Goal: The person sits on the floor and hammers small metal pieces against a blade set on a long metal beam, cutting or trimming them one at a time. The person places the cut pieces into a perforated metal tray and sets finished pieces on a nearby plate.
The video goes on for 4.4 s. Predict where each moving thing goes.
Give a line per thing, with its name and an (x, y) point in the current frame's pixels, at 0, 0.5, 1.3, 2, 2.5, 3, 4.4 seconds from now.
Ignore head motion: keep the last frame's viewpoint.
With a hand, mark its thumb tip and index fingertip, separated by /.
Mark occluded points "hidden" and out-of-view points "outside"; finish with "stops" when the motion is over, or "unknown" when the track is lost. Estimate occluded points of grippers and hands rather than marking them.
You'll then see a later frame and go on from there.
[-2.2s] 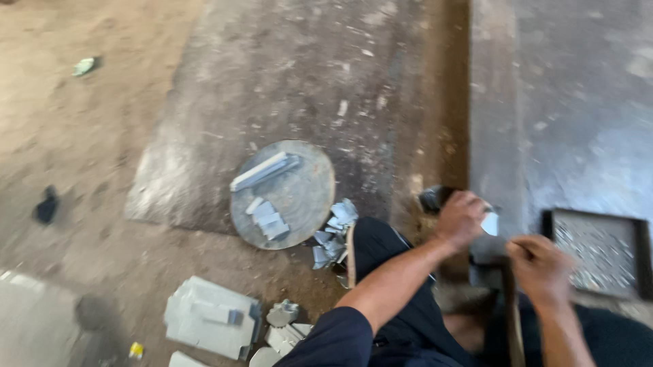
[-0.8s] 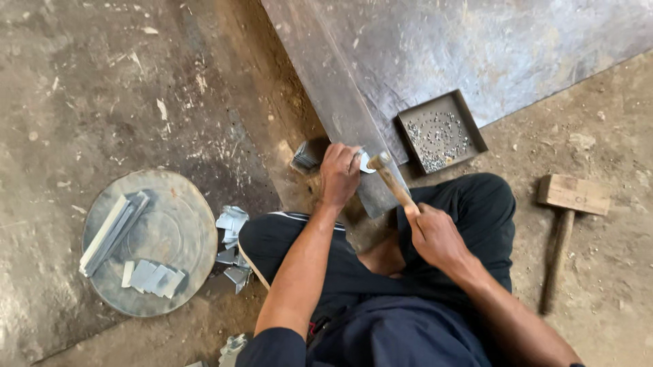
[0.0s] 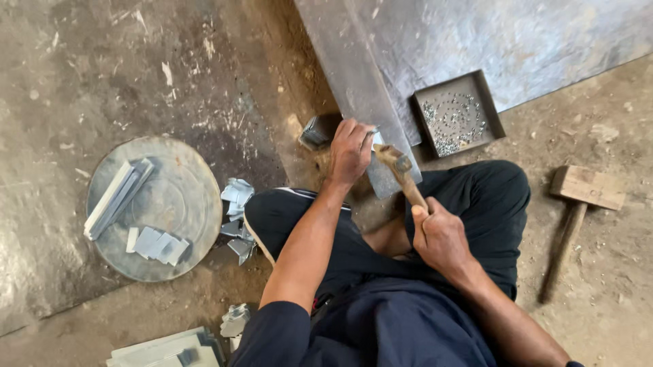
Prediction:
wooden-handled metal hammer: (414, 196) (422, 186) (397, 198) (397, 198) (397, 198) hidden (418, 185)
small folded sheet-metal piece: (375, 140) (376, 141) (356, 132) (368, 131) (370, 131) (362, 131) (379, 139)
left hand: (371, 136)/(372, 128) (371, 136)/(373, 131) (360, 131)/(362, 116) (365, 128)/(364, 120) (370, 117)/(369, 111) (368, 121)/(367, 106) (377, 131)/(380, 123)
right hand: (415, 205)/(423, 219) (432, 203)/(426, 219) (439, 154)/(442, 150) (438, 138)/(437, 139) unknown

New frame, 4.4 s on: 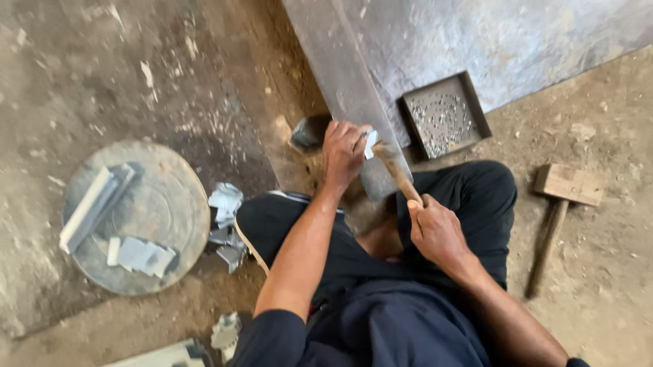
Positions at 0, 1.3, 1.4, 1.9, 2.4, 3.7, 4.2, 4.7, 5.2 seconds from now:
wooden-handled metal hammer: (410, 192) (423, 183) (420, 194) (407, 214) (407, 214) (407, 214) (407, 214) (416, 206) (402, 182)
small folded sheet-metal piece: (368, 144) (368, 143) (367, 143) (224, 162) hidden hidden hidden hidden hidden
small folded sheet-metal piece: hidden hidden hidden hidden hidden (351, 130) (360, 134) (363, 141) (361, 140)
left hand: (367, 136)/(370, 128) (363, 140)/(368, 129) (365, 136)/(368, 127) (213, 162)/(212, 145) (288, 128)/(267, 98) (351, 121)/(346, 115) (353, 125)/(350, 120) (358, 131)/(355, 124) (358, 133)/(357, 126)
right hand: (411, 201)/(421, 217) (422, 194)/(424, 204) (421, 209)/(423, 227) (432, 139)/(435, 129) (422, 145)/(420, 144) (390, 142)/(388, 138) (380, 152)/(382, 144) (416, 216)/(413, 229) (400, 191)/(410, 207)

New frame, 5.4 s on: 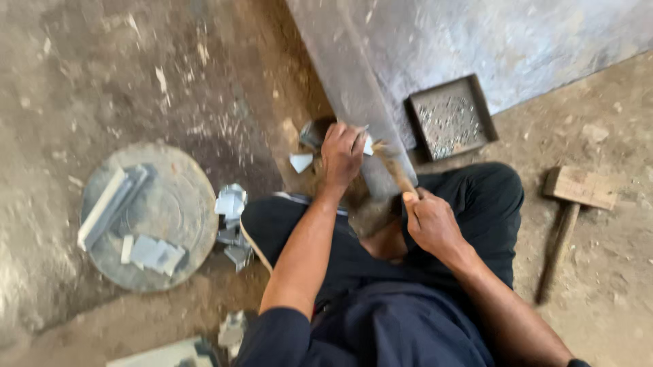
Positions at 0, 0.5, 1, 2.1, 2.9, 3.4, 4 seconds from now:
wooden-handled metal hammer: (405, 188) (420, 186) (414, 203) (415, 209) (417, 206) (416, 182) (406, 182)
right hand: (407, 195)/(414, 211) (422, 212)/(416, 225) (420, 202)/(418, 233) (452, 124)/(451, 129) (404, 193)/(420, 184) (421, 198)/(425, 218) (408, 196)/(418, 214)

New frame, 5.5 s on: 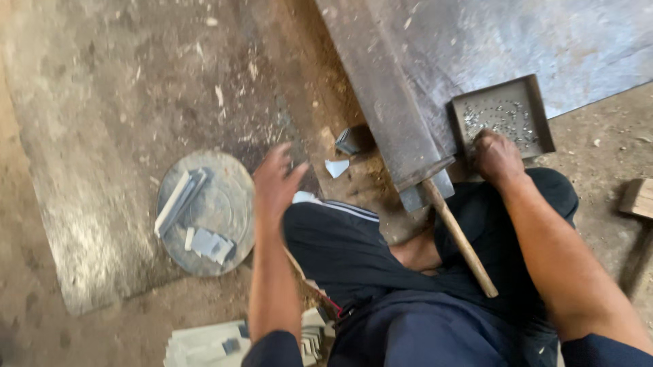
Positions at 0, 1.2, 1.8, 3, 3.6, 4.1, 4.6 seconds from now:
wooden-handled metal hammer: (450, 222) (450, 222) (450, 222) (450, 212) (441, 196) (445, 202) (453, 194)
small folded sheet-metal piece: (337, 167) (345, 139) (371, 154) (403, 149) stops
left hand: (304, 168)/(288, 148) (341, 136)/(332, 131) (367, 151)/(361, 146) (396, 144)/(397, 134) stops
right hand: (477, 151)/(475, 149) (475, 139)/(474, 136) (473, 135)/(474, 131) (442, 237)/(464, 235) (447, 210)/(458, 230) (459, 210)/(450, 243) (457, 203)/(458, 229)

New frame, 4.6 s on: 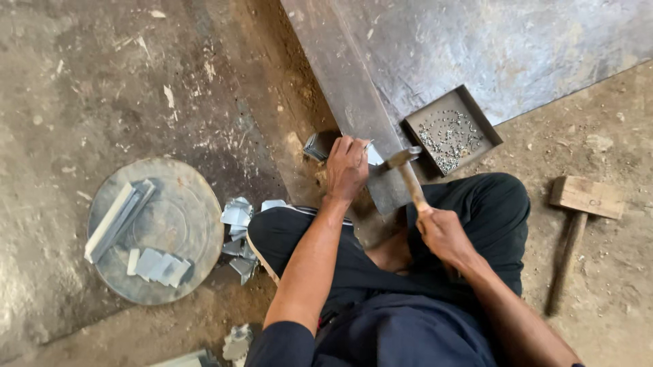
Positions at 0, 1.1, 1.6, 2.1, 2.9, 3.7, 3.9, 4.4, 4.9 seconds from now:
wooden-handled metal hammer: (417, 196) (419, 226) (419, 226) (419, 226) (423, 220) (415, 198) (421, 203) (415, 203) (411, 201)
right hand: (419, 204)/(422, 229) (434, 154)/(430, 151) (438, 149)/(438, 143) (391, 169)/(387, 169) (420, 239)/(421, 245) (414, 209)/(426, 228) (431, 210)/(419, 242) (422, 211)/(424, 226) (416, 211)/(418, 232)

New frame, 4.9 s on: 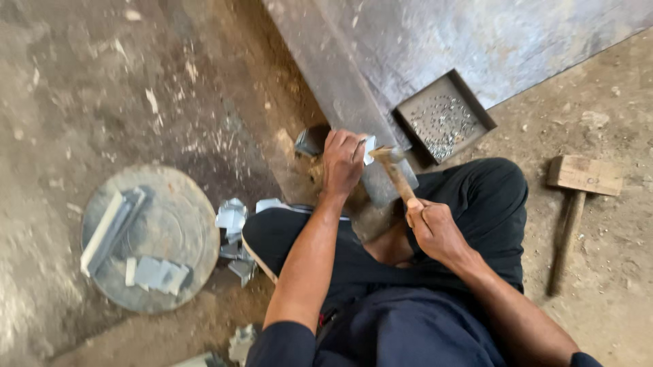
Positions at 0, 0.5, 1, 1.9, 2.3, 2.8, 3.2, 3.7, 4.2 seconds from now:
wooden-handled metal hammer: (405, 192) (407, 192) (411, 204) (421, 206) (421, 206) (421, 206) (421, 206) (421, 206) (409, 198)
small folded sheet-metal piece: (367, 150) (368, 149) (367, 149) (242, 171) hidden hidden hidden hidden hidden
small folded sheet-metal piece: hidden hidden hidden hidden hidden (300, 142) (294, 140) (347, 134) (356, 138)
left hand: (363, 145)/(366, 139) (363, 143)/(364, 138) (363, 144)/(364, 139) (234, 165)/(233, 151) (290, 165)/(266, 130) (301, 151)/(284, 116) (297, 139)/(291, 121) (342, 129)/(339, 127) (349, 131)/(348, 125)
right hand: (411, 201)/(415, 222) (421, 204)/(413, 231) (403, 222)/(403, 228) (436, 151)/(436, 145) (425, 151)/(421, 151) (431, 132)/(435, 135) (441, 127)/(436, 126) (363, 149)/(364, 150) (396, 197)/(412, 184)

